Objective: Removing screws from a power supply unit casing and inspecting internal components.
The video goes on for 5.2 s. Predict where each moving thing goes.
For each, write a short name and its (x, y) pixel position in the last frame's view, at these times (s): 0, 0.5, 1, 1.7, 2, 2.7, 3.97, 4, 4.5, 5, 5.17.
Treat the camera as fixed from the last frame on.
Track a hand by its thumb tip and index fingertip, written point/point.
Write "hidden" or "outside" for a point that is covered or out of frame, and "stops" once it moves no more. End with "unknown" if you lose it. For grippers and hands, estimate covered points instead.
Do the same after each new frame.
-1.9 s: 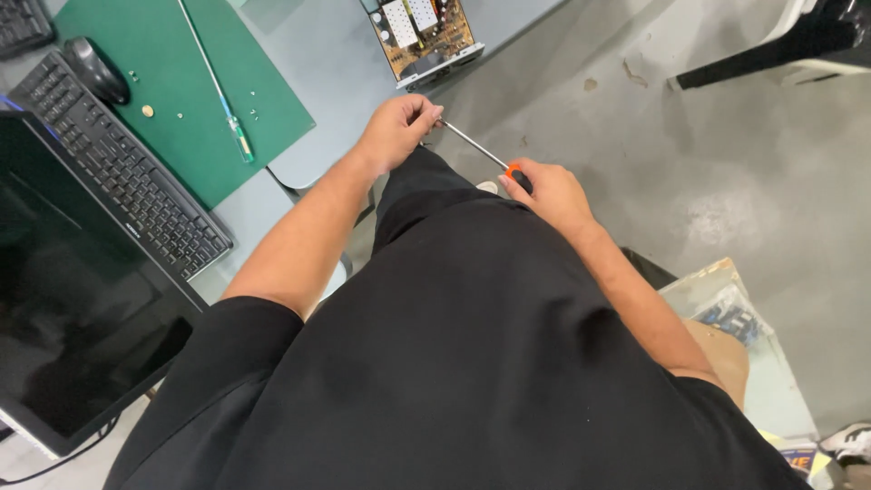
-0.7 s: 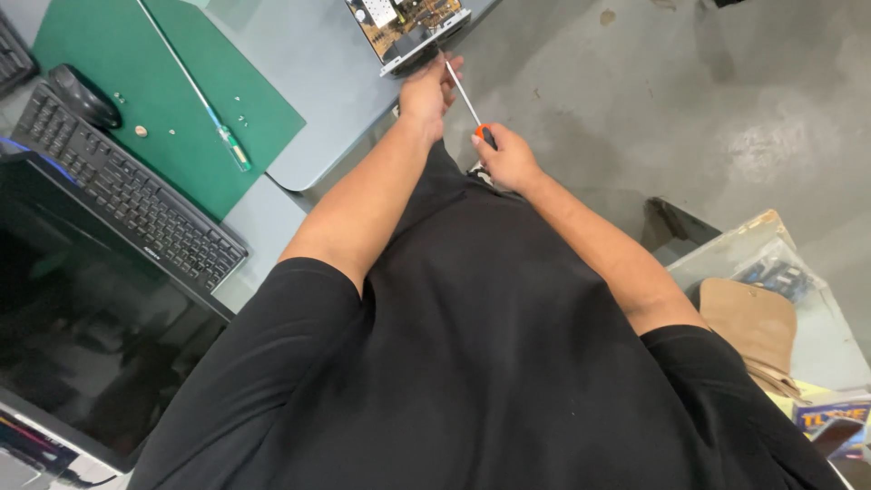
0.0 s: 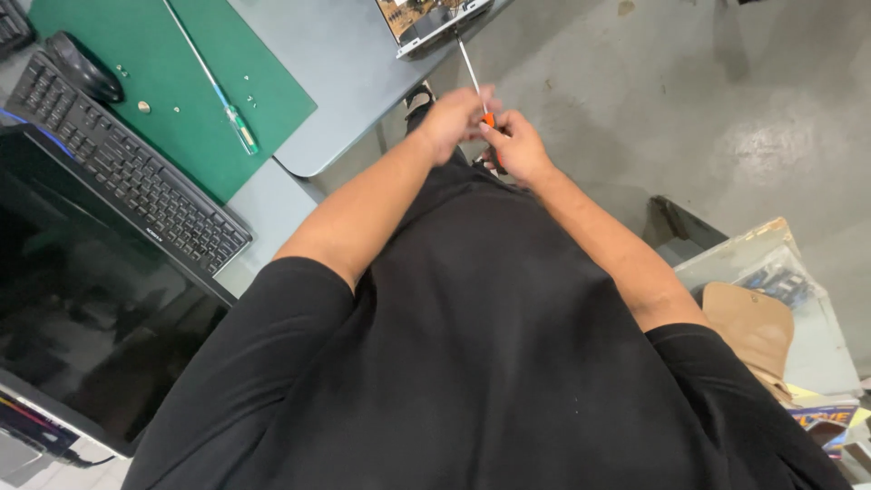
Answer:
orange and black screwdriver: (483, 106) (486, 107) (487, 105) (482, 106) (476, 107) (480, 104) (478, 101) (478, 101) (485, 90) outside outside
power supply unit with cables: (430, 19) (430, 19) (430, 19) (437, 4) outside outside outside outside outside outside outside
left hand: (488, 98)/(494, 92) (496, 114)/(492, 106) (453, 68)/(453, 72) (427, 47)/(422, 11) (424, 38)/(422, 14) (420, 42)/(429, 7) (421, 39)/(426, 9) (421, 39)/(426, 9) (428, 28)/outside (410, 14)/outside (414, 26)/outside
right hand: (482, 125)/(494, 130) (505, 126)/(503, 133) (495, 143)/(495, 132) (483, 135)/(494, 137) (486, 126)/(474, 140) (481, 135)/(493, 140) (491, 107)/(470, 131) (492, 107)/(470, 131) (490, 95)/(476, 118) outside outside

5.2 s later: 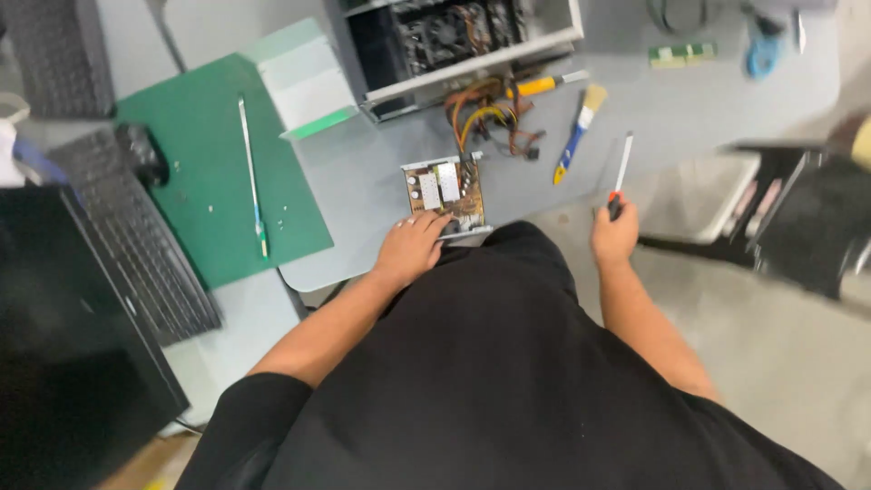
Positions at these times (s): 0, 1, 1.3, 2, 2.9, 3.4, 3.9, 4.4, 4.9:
orange and black screwdriver: (619, 184) (631, 113) stops
power supply unit with cables: (445, 195) (465, 214) (459, 238) (408, 225) (352, 212) (325, 212) (357, 204) (354, 235) (366, 213)
open computer case: (460, 48) (460, 48) (460, 48) (460, 48) (460, 48) (488, 48) (506, 69) (500, 50) (440, 122)
left hand: (440, 246)/(446, 220) (466, 232)/(459, 247) (448, 249)/(434, 263) (411, 251)/(390, 243) (354, 255)/(331, 243) (327, 259)/(309, 250) (349, 246)/(330, 231) (349, 249)/(333, 245) (353, 218)/(337, 220)
right hand: (604, 209)/(615, 206) (530, 157)/(519, 132) (511, 173)/(496, 159) (542, 140)/(528, 131) (581, 108)/(584, 101) (510, 108)/(512, 93) (527, 171)/(524, 136) (542, 107)/(556, 88) (519, 136)/(551, 100)

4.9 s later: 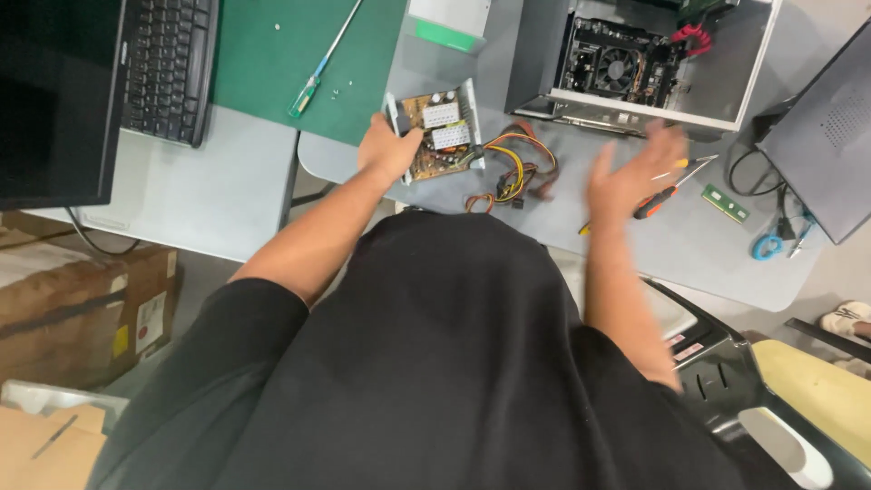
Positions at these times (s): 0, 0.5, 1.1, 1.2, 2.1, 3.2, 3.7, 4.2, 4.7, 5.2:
power supply unit with cables: (435, 132) (474, 125) (474, 125) (474, 125) (474, 125) (471, 167) (475, 170) (479, 162) (478, 145) (479, 143)
grey metal cover with green label: (449, 20) (449, 20) (447, 30) (438, 33) (466, 165) (472, 164) (476, 167) (481, 159) (478, 143) (479, 140)
left hand: (418, 130)/(392, 124) (443, 69)/(430, 59) (423, 30)/(409, 31) (412, 29)/(398, 39) (434, 162)/(417, 155) (429, 141)/(428, 136) (438, 143)/(431, 141) (443, 157)/(434, 133) (455, 119)/(450, 91) (454, 106)/(453, 86)
right hand: (611, 145)/(665, 128) (543, 192)/(543, 162) (543, 172)/(570, 147) (562, 163)/(577, 146) (487, 176)/(510, 143) (501, 184)/(499, 177) (508, 188)/(512, 191) (511, 171)/(512, 160) (519, 140)/(521, 127) (522, 149)/(519, 150)

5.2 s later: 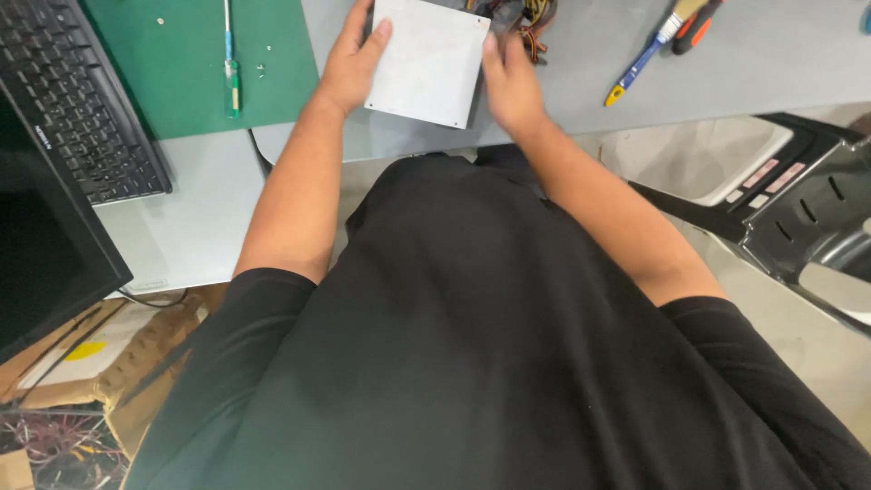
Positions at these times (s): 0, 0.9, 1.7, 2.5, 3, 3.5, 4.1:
orange and black screwdriver: (702, 19) outside (795, 32) (594, 24) (507, 37) (488, 69) (439, 61)
power supply unit with cables: (429, 67) (453, 107) (456, 99) stops
grey metal cover with green label: (427, 63) (455, 104) (457, 96) stops
small silver screw: (269, 48) (269, 48) (269, 48) (327, 51) (383, 54) (380, 58) (384, 65)
left hand: (385, 24)/outside (413, 86)/(400, 55) (248, 80)/(253, 78) (334, 43)/(328, 51) (371, 64)/(374, 72) (364, 63)/(372, 68) (403, 83)/(417, 87)
right hand: (490, 41)/(491, 38) outside outside/(861, 40) (695, 11)/outside (598, 17)/outside (553, 75)/(569, 37) (455, 49)/(477, 33)

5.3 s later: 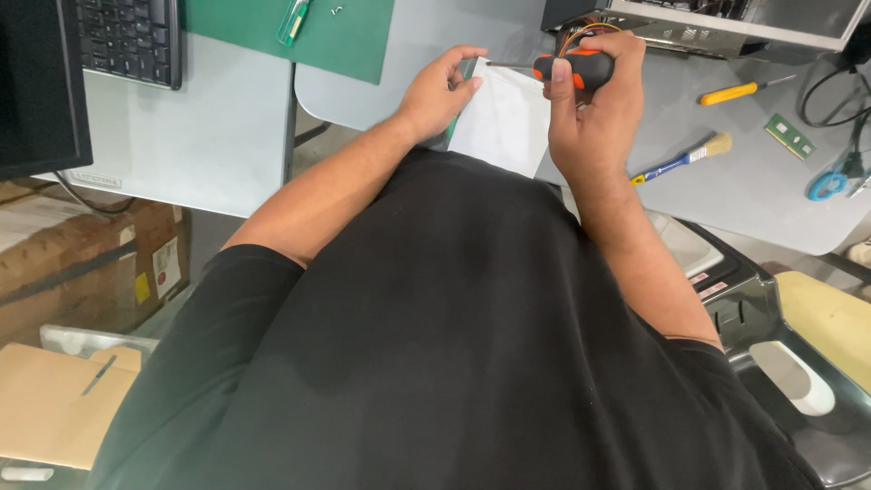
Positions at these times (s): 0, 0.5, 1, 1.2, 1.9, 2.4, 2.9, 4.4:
left hand: (475, 81)/(485, 55) (475, 82)/(489, 54) (480, 69)/(492, 58) (480, 65)/(492, 57) (480, 64)/(494, 56) (479, 65)/(493, 58) (479, 64)/(493, 56) (509, 41)/(526, 44)

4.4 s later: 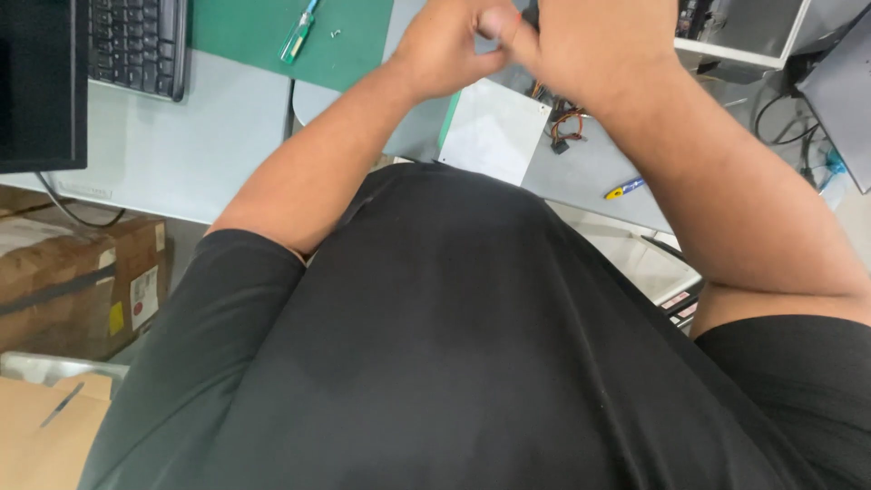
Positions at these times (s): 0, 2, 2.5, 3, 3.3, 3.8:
orange and black screwdriver: hidden (522, 47) (519, 49) (515, 46) (534, 61) (594, 96)
left hand: (504, 50)/(519, 51) (513, 63)/(510, 55) (530, 67)/(526, 55) (511, 94)/(530, 45) (344, 52)/(344, 37) (328, 42)/(330, 42)

